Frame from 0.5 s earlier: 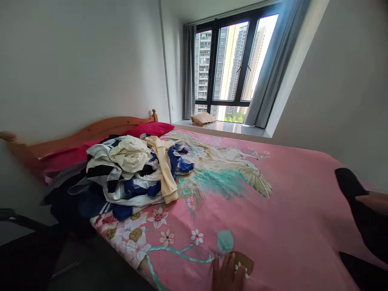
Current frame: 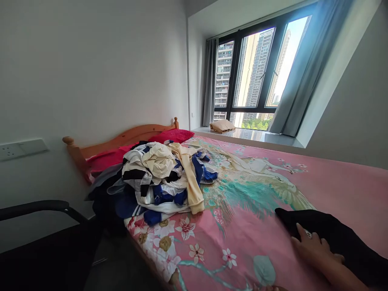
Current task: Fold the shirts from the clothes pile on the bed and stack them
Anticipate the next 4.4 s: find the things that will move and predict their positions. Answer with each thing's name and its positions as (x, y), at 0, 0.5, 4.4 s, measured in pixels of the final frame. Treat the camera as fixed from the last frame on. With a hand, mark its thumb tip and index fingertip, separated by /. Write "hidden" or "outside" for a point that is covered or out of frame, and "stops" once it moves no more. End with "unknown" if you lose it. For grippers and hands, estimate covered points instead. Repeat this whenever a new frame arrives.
cream T-shirt with black trim: (159, 160) (159, 160) outside

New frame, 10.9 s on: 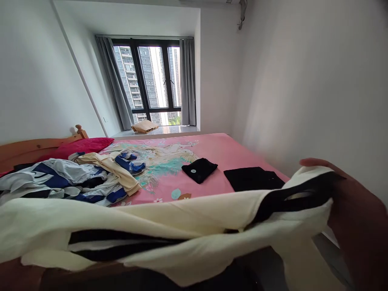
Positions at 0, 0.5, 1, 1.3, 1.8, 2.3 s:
cream T-shirt with black trim: (182, 234) (154, 198) (174, 227) (189, 234) (193, 232) (185, 236)
right hand: (300, 179)/(291, 165) (260, 162)/(253, 163) (236, 160)/(235, 155) (230, 200)/(229, 199) (232, 255)/(221, 250) (232, 259)/(225, 258)

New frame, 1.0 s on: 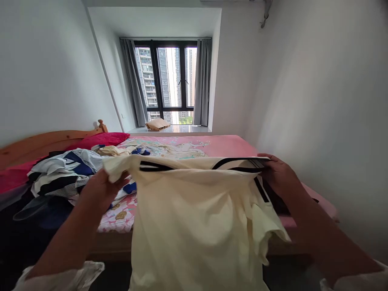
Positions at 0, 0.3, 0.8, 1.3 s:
cream T-shirt with black trim: (194, 222) (202, 232) (204, 231) (197, 233)
left hand: (113, 164)/(118, 162) (161, 209)/(163, 209) (163, 247)/(170, 247) (146, 267)/(148, 260)
right hand: (261, 162)/(258, 156) (247, 203)/(245, 202) (245, 259)/(233, 252) (245, 264)/(238, 261)

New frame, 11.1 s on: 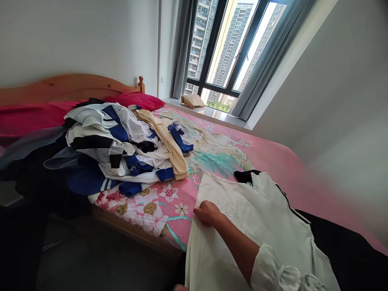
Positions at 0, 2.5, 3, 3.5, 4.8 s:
cream T-shirt with black trim: (255, 234) (234, 215) (241, 213) (262, 213) (237, 191)
right hand: (196, 210)/(201, 220) (249, 240)/(245, 225) outside outside/(324, 274) (277, 177)/(277, 178)

